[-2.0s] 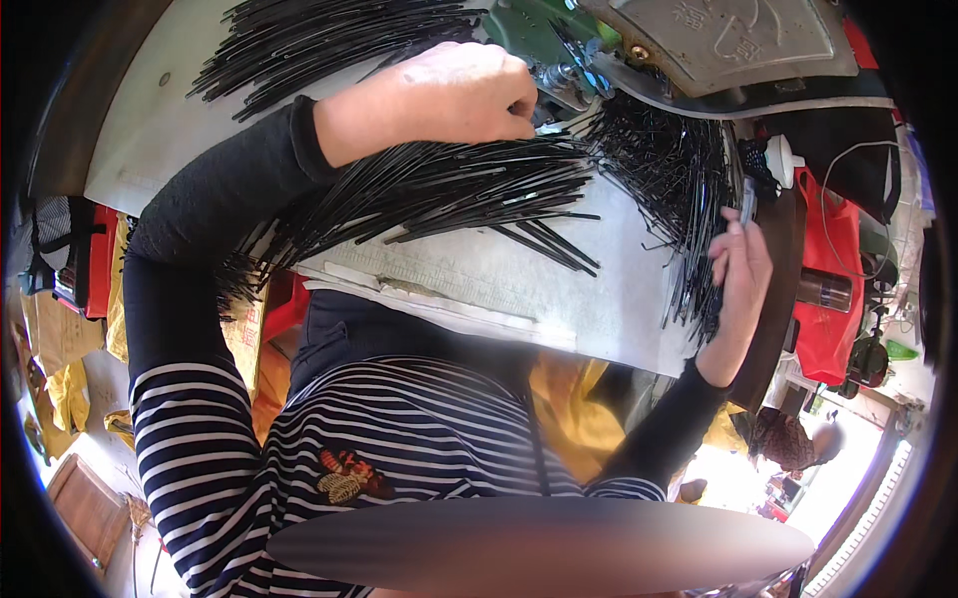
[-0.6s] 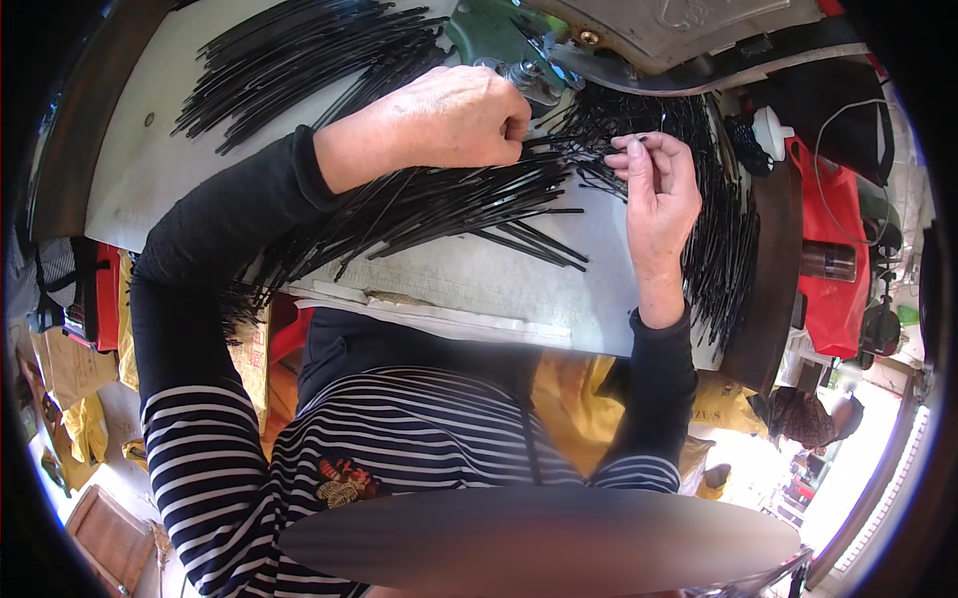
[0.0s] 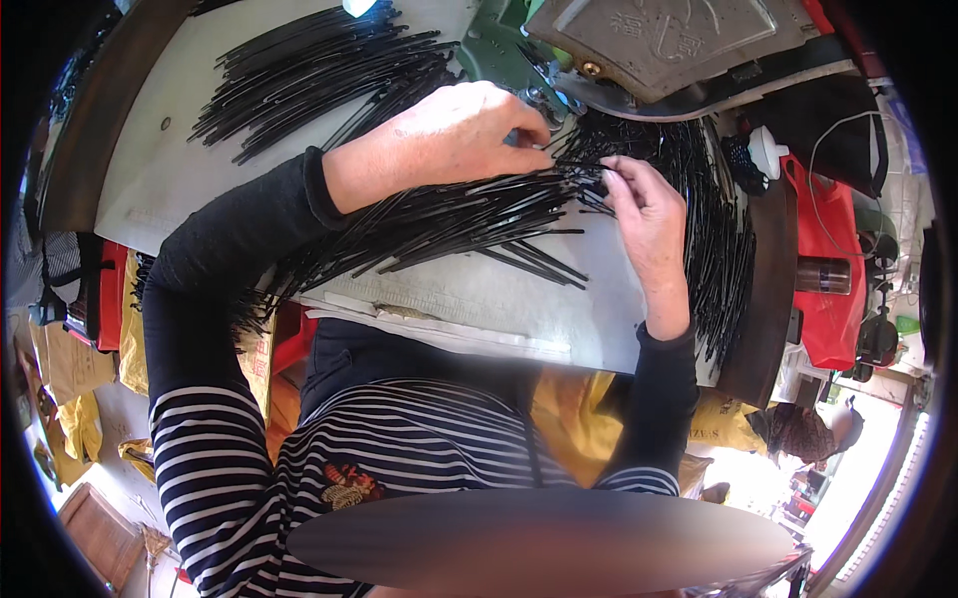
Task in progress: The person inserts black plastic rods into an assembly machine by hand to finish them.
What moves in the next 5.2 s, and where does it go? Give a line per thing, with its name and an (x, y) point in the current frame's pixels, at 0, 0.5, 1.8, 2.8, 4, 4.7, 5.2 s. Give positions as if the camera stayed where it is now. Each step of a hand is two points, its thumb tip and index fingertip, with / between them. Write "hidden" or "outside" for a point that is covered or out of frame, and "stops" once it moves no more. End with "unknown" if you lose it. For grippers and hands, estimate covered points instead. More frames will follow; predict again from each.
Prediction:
black jointed rod assembly: (584, 164) (539, 127) (532, 117) (545, 158) (536, 216) (547, 212) (554, 209)
thin black rod: hidden (432, 159) (447, 132) hidden hidden hidden hidden
left hand: (537, 158)/(536, 136) (533, 92)/(527, 94) (525, 91)/(519, 112) (486, 103)/(476, 101) (477, 97)/(475, 76) (519, 102)/(516, 77) (519, 102)/(516, 80)
right hand: (609, 178)/(610, 164) (542, 164)/(537, 155) (550, 122)/(536, 123) (608, 125)/(588, 119) (516, 149)/(501, 137) unknown

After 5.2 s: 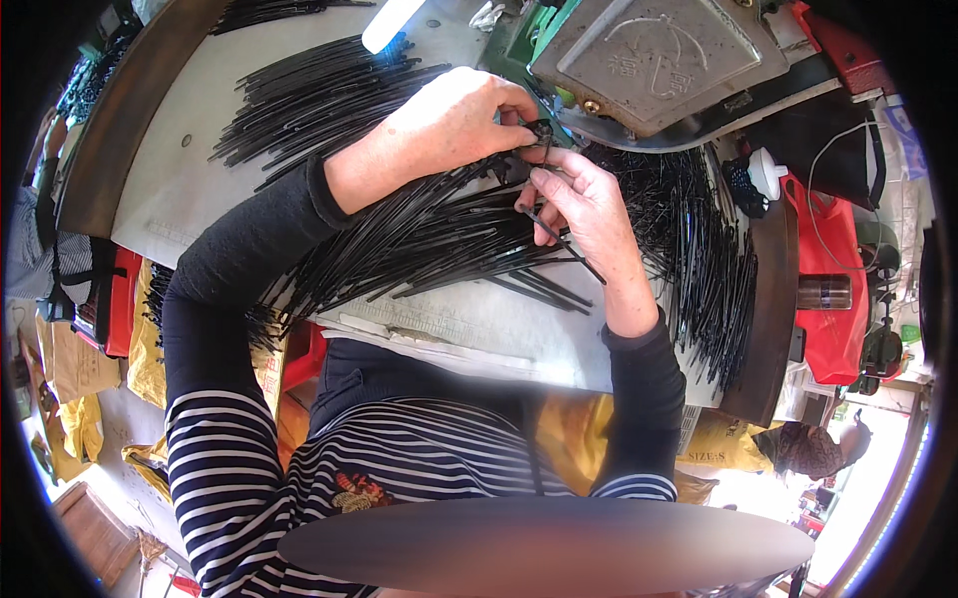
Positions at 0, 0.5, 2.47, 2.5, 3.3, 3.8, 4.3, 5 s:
black jointed rod assembly: (560, 239) (562, 241) (559, 155) (562, 151) (563, 134) (540, 165) (546, 215) (526, 243)
left hand: (527, 136)/(525, 114) (529, 137)/(525, 114) (532, 154)/(503, 161) (532, 146)/(501, 154) (536, 117)/(515, 133) (522, 164)/(499, 176) (452, 160)/(440, 144) (483, 154)/(477, 146)
right hand: (539, 173)/(524, 162) (541, 172)/(526, 158) (591, 156)/(569, 148) (597, 155)/(574, 146) (612, 147)/(594, 142) (560, 175)/(562, 161) (536, 208)/(526, 191) (516, 223)/(502, 202)

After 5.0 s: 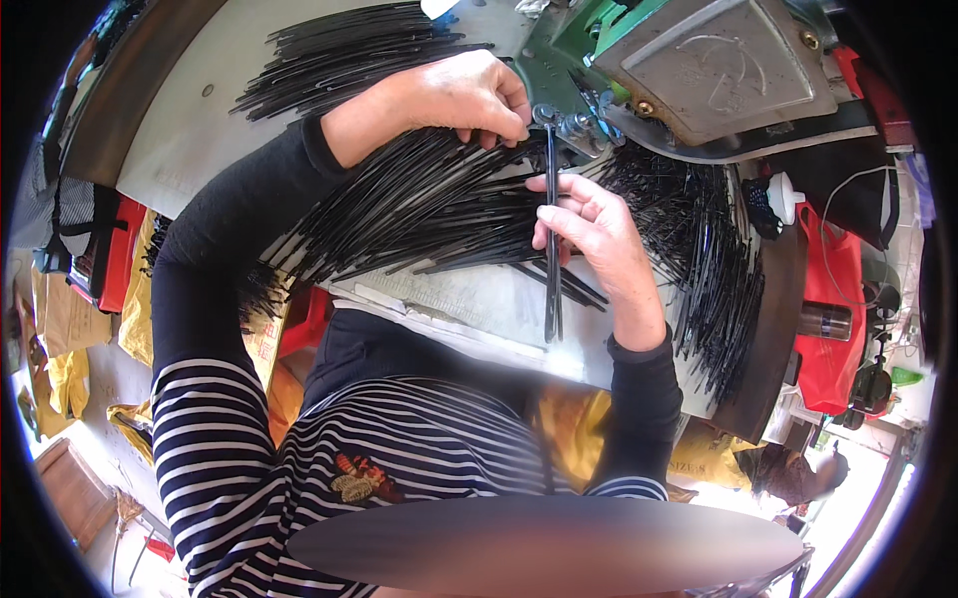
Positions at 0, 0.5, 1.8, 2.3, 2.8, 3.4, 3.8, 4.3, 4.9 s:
black jointed rod assembly: (552, 232) (553, 229) (576, 218) hidden hidden hidden (732, 255) (627, 270) (595, 260)
long black rod: (472, 161) (486, 158) (512, 154) hidden hidden hidden hidden hidden hidden
left hand: (520, 137)/(513, 129) (547, 129)/(558, 120) (585, 122)/(571, 128) (571, 132)/(555, 147) (587, 145)/(567, 159) (585, 168)/(565, 178) (565, 129)/(554, 138) (506, 120)/(488, 115) (486, 111)/(478, 101)
right hand: (546, 211)/(531, 188) (551, 204)/(539, 184) (586, 184)/(567, 165) (552, 233)/(563, 214) (592, 258)/(602, 239) (853, 114)/(853, 119) (760, 178)/(740, 173) (626, 240)/(609, 226) (586, 229)/(574, 206)

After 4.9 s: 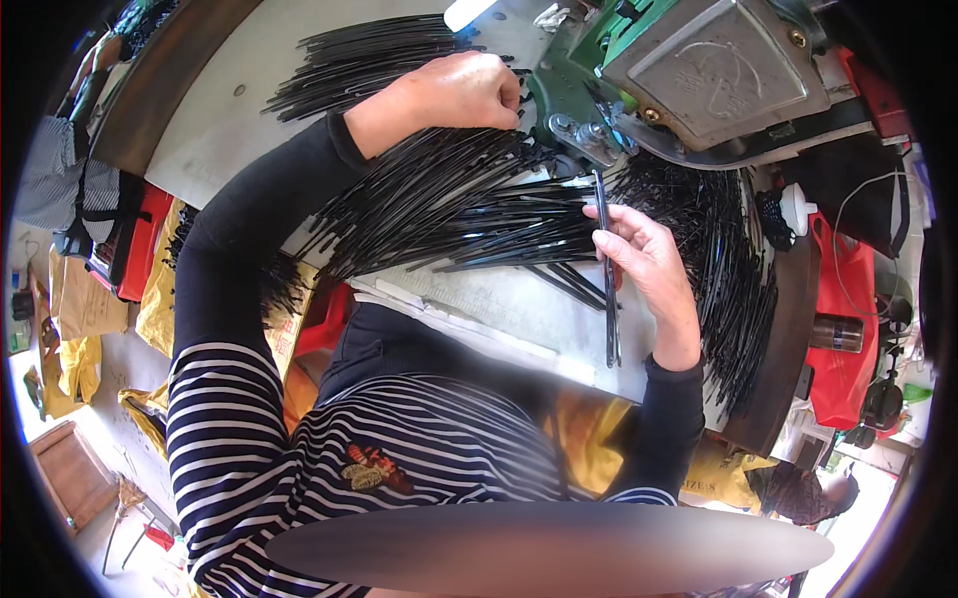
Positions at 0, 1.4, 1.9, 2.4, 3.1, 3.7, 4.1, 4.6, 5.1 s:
black jointed rod assembly: (608, 266) (588, 234) (580, 235) (579, 231) (580, 227) (588, 227) (572, 231) (572, 229) (563, 224)
long black rod: hidden (497, 137) (504, 166) (511, 171) (519, 169) (517, 174) (509, 194) (515, 198) (521, 201)
left hand: (506, 120)/(498, 111) (575, 86)/(581, 84) (584, 130)/(591, 128) (589, 130)/(596, 129) (597, 123)/(588, 122) (594, 127)/(585, 136) (592, 136)/(591, 141) (597, 136)/(580, 154) (600, 130)/(579, 154)
right hand: (599, 236)/(589, 213) (588, 193)/(577, 170) (583, 195)/(572, 176) (583, 186)/(572, 167) (590, 180)/(575, 167) (594, 175)/(588, 182) (591, 167)/(585, 173) (591, 161)/(582, 167) (588, 153)/(578, 160)

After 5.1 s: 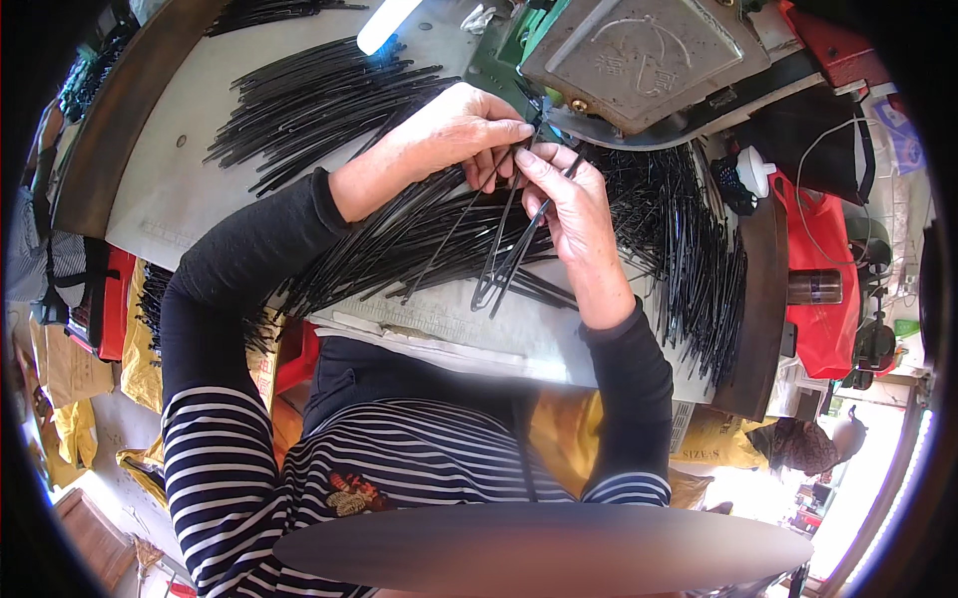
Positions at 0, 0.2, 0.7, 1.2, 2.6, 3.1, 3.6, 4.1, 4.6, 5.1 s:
black jointed rod assembly: (510, 229) (509, 225) (512, 230) (560, 233) hidden hidden hidden hidden hidden hidden
thin black hooked rod: hidden hidden hidden hidden hidden (561, 183) (552, 170) (535, 172) (543, 153) (543, 153)
black channel rod: hidden hidden hidden hidden (481, 193) (472, 183) (475, 184) (466, 173) (467, 149) (468, 144)
left hand: (534, 128)/(517, 155) (531, 128)/(515, 156) (530, 128)/(515, 153) (544, 140)/(522, 156) (502, 170)/(500, 161) (514, 162)/(519, 162) (518, 157)/(523, 165) (516, 144)/(520, 147) (520, 124)/(516, 138) (520, 124)/(515, 140)
right hand: (525, 152)/(516, 161) (524, 153)/(516, 163) (527, 154)/(515, 161) (569, 180)/(545, 174) (622, 204)/(623, 194) (564, 196)/(562, 187) (548, 186)/(547, 174) (544, 199)/(532, 178) (554, 176)/(539, 157) (552, 176)/(539, 159)

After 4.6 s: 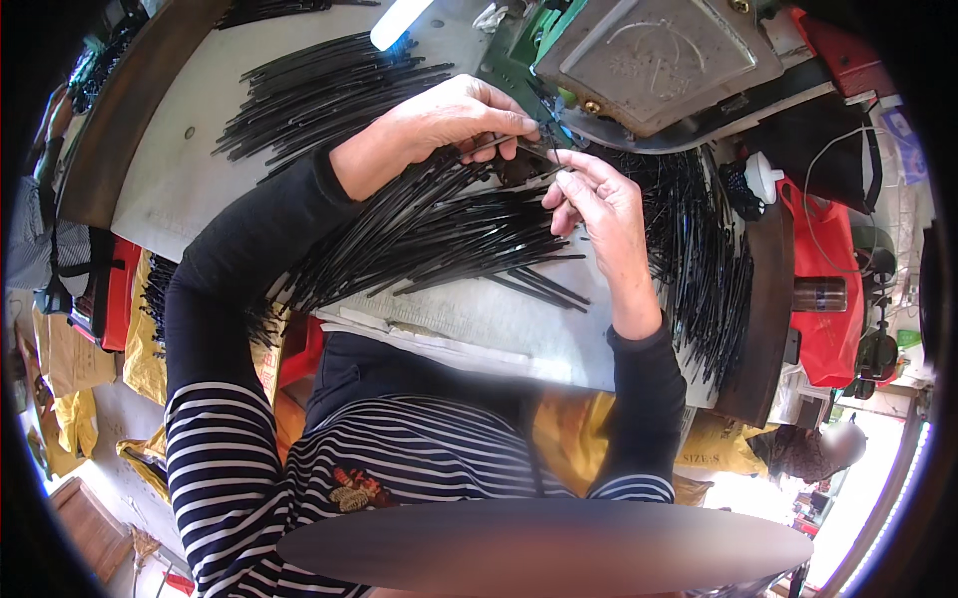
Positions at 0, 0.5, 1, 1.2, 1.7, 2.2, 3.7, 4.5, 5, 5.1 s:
thin black hooked rod: (555, 154) (554, 154) (555, 151) (556, 150) (589, 154) (575, 145) hidden (549, 151) stops
black channel rod: (479, 148) (480, 142) (480, 138) (480, 136) (561, 176) (573, 208) (569, 233) (558, 243) stops
black rod with end fitting: hidden hidden hidden hidden hidden hidden (437, 115) (512, 134) stops
left hand: (533, 125)/(528, 138) (533, 124)/(528, 140) (535, 124)/(529, 136) (533, 123)/(528, 136) (556, 153)/(548, 167) (405, 100)/(396, 98) (423, 108)/(413, 102) (500, 142)/(496, 124) (498, 136)/(501, 117) (499, 138)/(501, 117)
right hand: (565, 178)/(551, 158) (563, 178)/(550, 160) (563, 175)/(550, 159) (564, 177)/(548, 162) (616, 165)/(604, 147) (603, 162)/(586, 157) (567, 170)/(546, 166) (539, 179)/(523, 167) stops

